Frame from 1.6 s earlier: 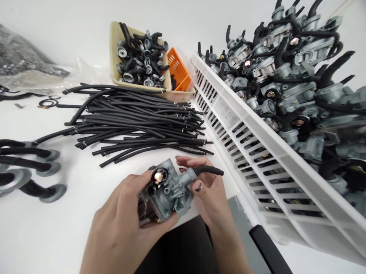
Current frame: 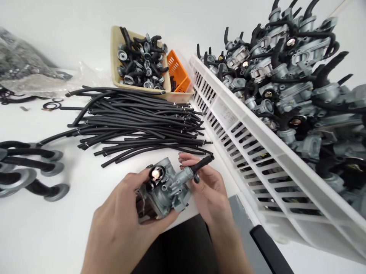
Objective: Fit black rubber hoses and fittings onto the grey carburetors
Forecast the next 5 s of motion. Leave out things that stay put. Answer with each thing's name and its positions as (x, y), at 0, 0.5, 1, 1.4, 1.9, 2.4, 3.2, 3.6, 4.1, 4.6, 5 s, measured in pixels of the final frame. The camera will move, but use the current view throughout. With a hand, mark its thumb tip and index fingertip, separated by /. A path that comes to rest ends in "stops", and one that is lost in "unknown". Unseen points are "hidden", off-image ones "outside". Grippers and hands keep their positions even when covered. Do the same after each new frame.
right hand: (192, 175)/(185, 164) (190, 177)/(188, 169) (194, 176)/(185, 162) (191, 176)/(187, 167) (190, 179)/(189, 164) (192, 177)/(187, 167) (196, 179)/(186, 165) (191, 177)/(187, 169) (192, 176)/(186, 160) (189, 179)/(187, 170) (182, 183)/(185, 169)

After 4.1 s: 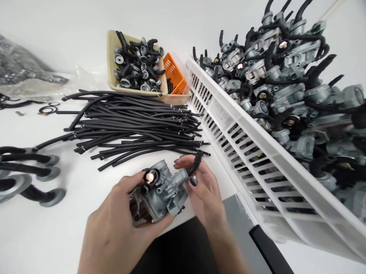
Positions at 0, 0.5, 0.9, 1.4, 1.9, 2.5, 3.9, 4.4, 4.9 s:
grey cap with black rubber elbow: (193, 167) (196, 169) (195, 169) (195, 171) (199, 173) (198, 171) (196, 167) stops
right hand: (188, 179)/(183, 163) (185, 181)/(183, 172) (178, 185)/(181, 171) (187, 184)/(182, 171) (181, 183)/(186, 180) (188, 181)/(181, 170) (182, 183)/(182, 172) (188, 181)/(179, 169) (186, 181)/(181, 170)

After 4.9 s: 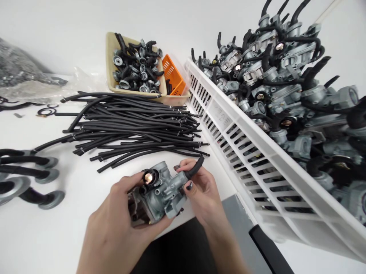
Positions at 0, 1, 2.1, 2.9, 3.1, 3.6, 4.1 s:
grey metal carburetor: (156, 196) (159, 197) (140, 215) (135, 222) (135, 222) (130, 218) (129, 209)
grey cap with black rubber elbow: (194, 169) (192, 170) (149, 176) (141, 179) (142, 181) (130, 161) (124, 155)
left hand: (162, 203)/(141, 176) (164, 202)/(142, 168) (123, 187)/(147, 178) (115, 187)/(151, 186) (112, 187)/(151, 182) (99, 185)/(145, 177) (97, 184)/(137, 174)
right hand: (185, 181)/(180, 171) (180, 181)/(175, 172) (147, 179)/(144, 166) (151, 168)/(138, 174) (149, 171)/(143, 173) (194, 127)/(187, 116) (173, 139)/(167, 139)

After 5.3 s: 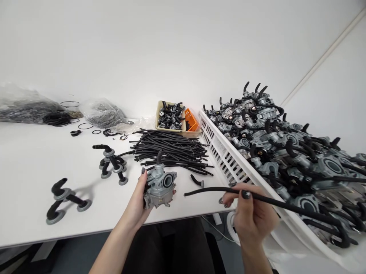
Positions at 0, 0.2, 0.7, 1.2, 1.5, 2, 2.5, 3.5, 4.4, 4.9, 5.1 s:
grey metal carburetor: (160, 188) (159, 189) (160, 188) (161, 186) (161, 186) (160, 186) (160, 186) (163, 191) (167, 198) (168, 199) (172, 202)
grey cap with black rubber elbow: (160, 158) (159, 158) (160, 159) (161, 160) (160, 160) (158, 160) (160, 162) (162, 166) (173, 176) (170, 175) (175, 177)
long black rubber hose: (252, 196) (244, 194) (242, 189) (231, 204) (230, 207) (229, 223) (226, 227) (213, 191) (178, 176) (173, 174) (174, 174)
left hand: (149, 169)/(163, 172) (149, 169)/(163, 172) (150, 169)/(163, 171) (150, 171)/(162, 172) (150, 172)/(161, 172) (149, 173)/(158, 174) (151, 174)/(156, 173) (152, 175)/(160, 172) (155, 181)/(166, 177) (153, 179)/(167, 176) (158, 179)/(169, 178)
right hand: (242, 187)/(232, 186) (222, 184)/(214, 182) (193, 184)/(194, 192) (183, 205)/(185, 204) (182, 206)/(186, 208) (180, 206)/(183, 209) (178, 206)/(182, 209) (180, 201)/(185, 200) (178, 203)/(184, 183) (181, 207)/(184, 182) (185, 212)/(186, 182)

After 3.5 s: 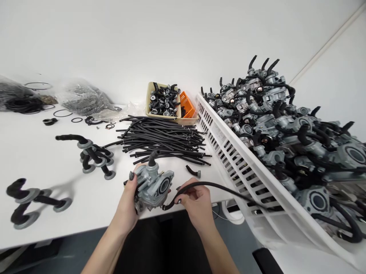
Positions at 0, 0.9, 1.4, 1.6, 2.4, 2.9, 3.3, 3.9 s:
grey metal carburetor: (153, 187) (158, 195) (158, 197) (163, 199) (179, 206) (177, 195) (168, 178) (167, 181)
grey cap with black rubber elbow: (152, 158) (164, 169) (161, 169) (167, 170) (183, 176) (183, 163) (173, 152) (174, 157)
long black rubber hose: (210, 184) (171, 169) (164, 168) (166, 168) (169, 179) (161, 191) (177, 192) (175, 190)
left hand: (138, 170)/(150, 164) (142, 177)/(158, 170) (139, 175)/(158, 169) (144, 175)/(161, 171) (161, 173)/(176, 173) (170, 175)/(176, 174) (171, 172)/(167, 165) (169, 175)/(165, 166)
right hand: (173, 196)/(179, 194) (172, 198)/(178, 176) (173, 206)/(178, 176) (178, 211)/(180, 176) (200, 230)/(189, 163) (196, 203)/(189, 156) (191, 214)/(188, 206) (196, 201)/(187, 204)

